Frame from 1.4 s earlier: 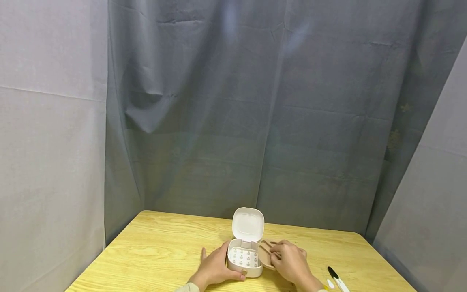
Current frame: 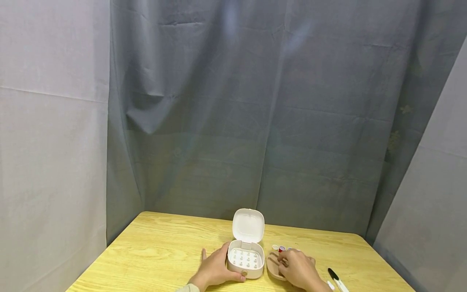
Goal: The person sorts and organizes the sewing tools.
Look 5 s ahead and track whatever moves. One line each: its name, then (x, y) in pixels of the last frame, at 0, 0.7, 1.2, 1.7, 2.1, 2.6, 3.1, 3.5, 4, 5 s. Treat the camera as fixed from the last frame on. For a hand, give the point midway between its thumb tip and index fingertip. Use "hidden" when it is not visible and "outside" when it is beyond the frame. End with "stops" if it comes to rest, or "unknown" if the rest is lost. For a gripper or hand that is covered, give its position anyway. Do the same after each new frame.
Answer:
right hand: (285, 261) (285, 265) (285, 267) (285, 267) (285, 267) (285, 267) (285, 267) (284, 264) (287, 256) (303, 248)

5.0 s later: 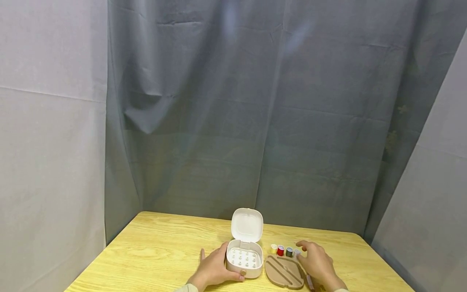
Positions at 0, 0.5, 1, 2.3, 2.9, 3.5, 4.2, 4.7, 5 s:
white thread spool: (297, 253) (297, 253) (297, 253) (300, 253) (299, 251) (299, 247) (295, 243) (290, 242) (286, 241)
right hand: (301, 247) (302, 248) (300, 249) (302, 250) (302, 247) (302, 244) (297, 240) (293, 239) (290, 238)

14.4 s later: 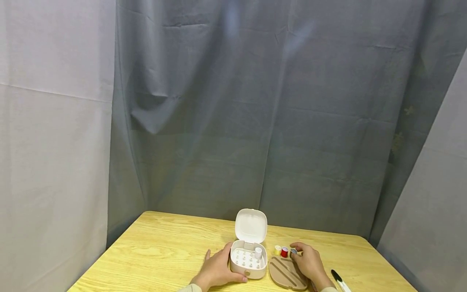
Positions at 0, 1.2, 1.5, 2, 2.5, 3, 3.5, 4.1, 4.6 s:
green thread spool: (293, 252) (294, 252) (294, 252) (295, 252) (295, 251) (294, 248) (291, 243) (282, 241) (276, 240)
right hand: (296, 247) (296, 248) (296, 248) (296, 247) (297, 246) (297, 243) (293, 239) (287, 236) (279, 235)

